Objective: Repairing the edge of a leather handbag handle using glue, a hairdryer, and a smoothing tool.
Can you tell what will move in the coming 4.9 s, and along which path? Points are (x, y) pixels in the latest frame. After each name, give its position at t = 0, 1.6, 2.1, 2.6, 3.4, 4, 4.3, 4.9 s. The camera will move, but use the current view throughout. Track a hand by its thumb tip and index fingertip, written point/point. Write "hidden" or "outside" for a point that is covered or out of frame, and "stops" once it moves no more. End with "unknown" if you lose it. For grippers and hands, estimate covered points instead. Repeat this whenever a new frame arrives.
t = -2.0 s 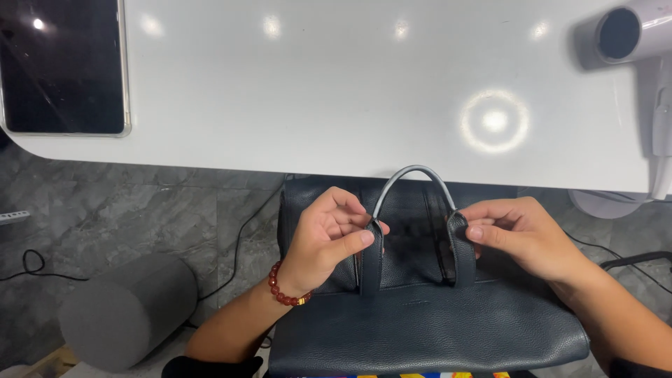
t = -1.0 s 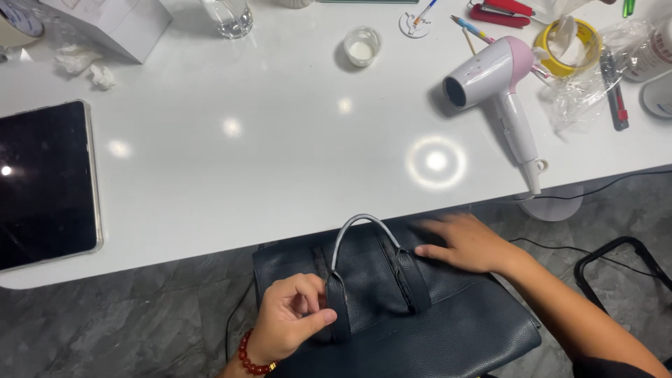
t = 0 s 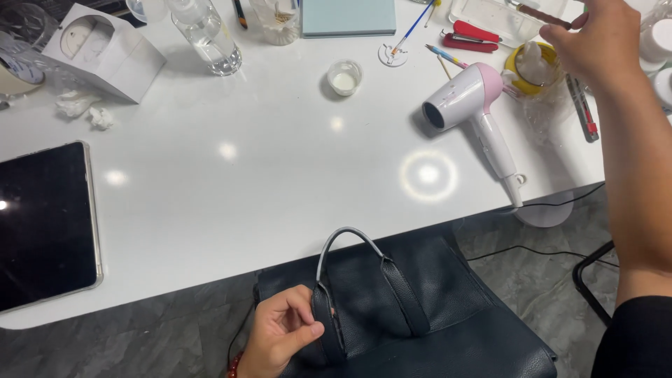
dark navy leather handbag: (394, 325) (389, 328) (390, 339) (388, 343) (394, 352) (396, 341) (391, 342) (383, 350)
wood-handled edge tool with metal tip: (545, 17) hidden hidden hidden (490, 30) (341, 23) (331, 40) (391, 98)
left hand: (320, 329)/(305, 326) (325, 327)/(313, 325) (332, 323)/(321, 318) (332, 334)/(320, 326) (340, 329)/(329, 321) (337, 333)/(325, 324) (337, 340)/(322, 331) (337, 343)/(321, 330)

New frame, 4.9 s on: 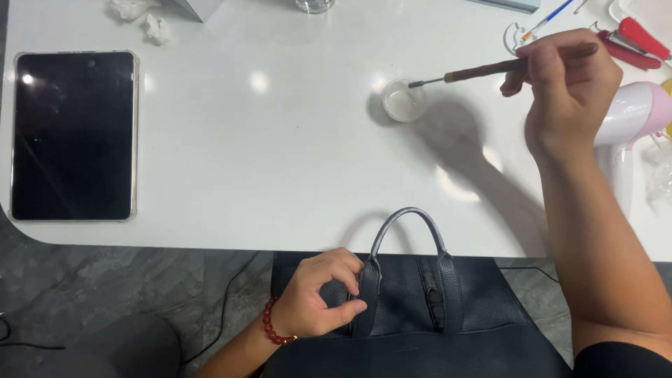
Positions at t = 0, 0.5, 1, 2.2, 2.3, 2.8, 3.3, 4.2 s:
wood-handled edge tool with metal tip: (504, 67) (471, 75) (469, 97) (472, 93) (469, 96) (478, 81) (444, 90) (475, 82)
small clear plastic glue cup: (403, 101) (403, 101) (404, 114) (402, 112) (402, 112) (407, 91) (415, 114) (424, 119)
right hand: (544, 47)/(534, 58) (490, 55)/(488, 72) (495, 71)/(492, 85) (494, 87)/(510, 70) (489, 87)/(506, 71) (493, 77)/(511, 67) (450, 72)/(469, 64) (497, 63)/(508, 53)

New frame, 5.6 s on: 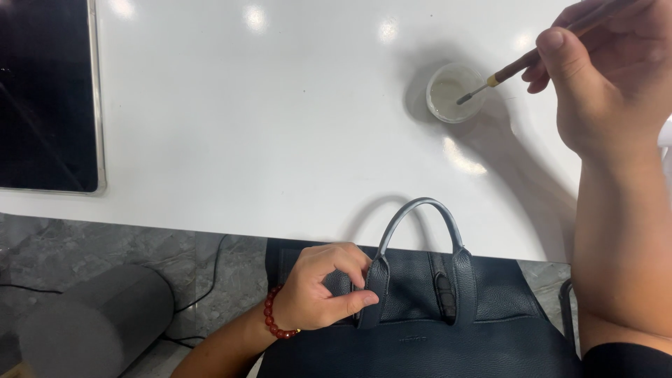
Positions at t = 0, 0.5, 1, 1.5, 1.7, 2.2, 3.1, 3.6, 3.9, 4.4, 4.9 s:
dark navy leather handbag: (413, 318) (413, 319) (416, 319) (416, 318) (415, 318) (416, 317) (414, 316) (414, 319) (416, 328) stops
wood-handled edge tool with metal tip: (536, 56) (523, 58) (511, 46) (530, 30) (526, 31) (541, 42) (540, 47) (558, 56) (567, 48) (586, 214) (606, 239)
small clear plastic glue cup: (456, 92) (448, 99) (447, 75) (448, 74) (448, 74) (452, 75) stops
left hand: (375, 300)/(357, 283) (376, 287)/(360, 271) (376, 287)/(359, 271) (367, 281)/(356, 256) (366, 279)/(355, 255) (367, 280)/(355, 259) (363, 277)/(353, 257) (363, 277)/(353, 257) (360, 271)/(349, 253) (367, 266)/(359, 247) (367, 271)/(356, 249)
right hand: (553, 38)/(573, 31) (528, 56)/(545, 42) (523, 38)/(537, 38) outside/(574, 13) outside/(570, 11) (560, 49)/(575, 24) (555, 49)/(566, 39) (585, 59)/(598, 58) (622, 53)/(615, 66) (630, 229)/(622, 232) (614, 264)/(601, 258)

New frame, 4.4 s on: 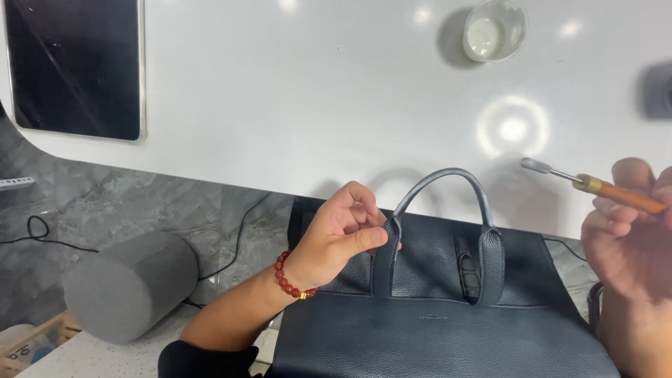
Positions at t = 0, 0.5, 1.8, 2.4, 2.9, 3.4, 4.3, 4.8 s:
dark navy leather handbag: (433, 300) (431, 298) (425, 288) (428, 289) stops
wood-handled edge tool with metal tip: (620, 195) (641, 222) (519, 265) (524, 275) (513, 291) (509, 290) (517, 281) (519, 287)
left hand: (380, 232)/(373, 215) (381, 237)/(370, 215) (392, 271)/(380, 249) (390, 265)/(376, 246) (391, 248)/(378, 234) (395, 250)/(376, 238) (398, 258)/(371, 245) (398, 261)/(369, 248)
right hand: (670, 211)/(660, 215) (647, 250)/(633, 242) (532, 268)/(525, 248) (540, 277)/(538, 255) (528, 296)/(530, 274) (524, 299)/(519, 274) (532, 291)/(535, 263) (538, 295)/(542, 270)

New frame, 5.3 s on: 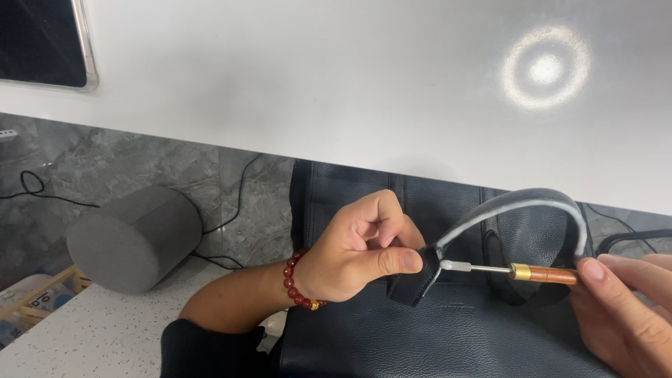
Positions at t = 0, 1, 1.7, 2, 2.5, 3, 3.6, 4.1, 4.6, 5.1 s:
wood-handled edge tool with metal tip: (552, 275) (561, 284) (567, 282) (579, 282) (570, 282) (571, 280) (563, 282) (564, 281) (562, 286) (566, 282)
left hand: (413, 260)/(379, 244) (416, 267)/(382, 250) (419, 271)/(383, 255) (420, 271)/(384, 255) (420, 271)/(384, 255) (420, 274)/(384, 258) (414, 271)/(378, 254) (414, 273)/(377, 257) stops
right hand: (567, 283)/(590, 265) (584, 289)/(606, 278) (606, 303)/(623, 286) (627, 294)/(633, 283) (603, 303)/(625, 283) (615, 285)/(619, 276) (590, 283)/(604, 280) (594, 289)/(616, 275) (587, 287)/(605, 280) (609, 296)/(622, 287)

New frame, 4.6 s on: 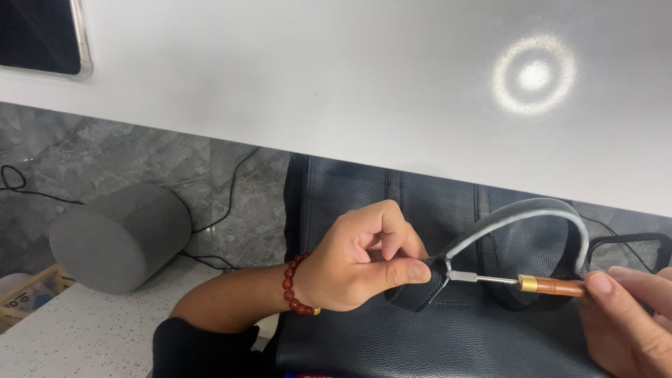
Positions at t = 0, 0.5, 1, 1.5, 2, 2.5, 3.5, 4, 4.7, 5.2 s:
dark navy leather handbag: (446, 285) (446, 284) (446, 283) (447, 283) (446, 284) (446, 285) (446, 285) (454, 288) (459, 288) (461, 288)
wood-handled edge tool with metal tip: (560, 287) (562, 283) (567, 287) (568, 282) (556, 282) (551, 285) (544, 278) (540, 284) (528, 286) (524, 290)
left hand: (422, 272)/(384, 257) (421, 275)/(384, 258) (425, 273)/(387, 256) (424, 269)/(387, 253) (419, 261)/(383, 246) (417, 256)/(380, 241) (414, 246)/(378, 235) stops
right hand: (584, 288)/(603, 281) (604, 297)/(616, 288) (611, 290)/(608, 305) (613, 289)/(607, 292) (581, 283)/(597, 273) (575, 288)/(589, 275) (559, 289)/(566, 267) (556, 289)/(564, 273) (543, 294)/(548, 277) (543, 296)/(549, 285)

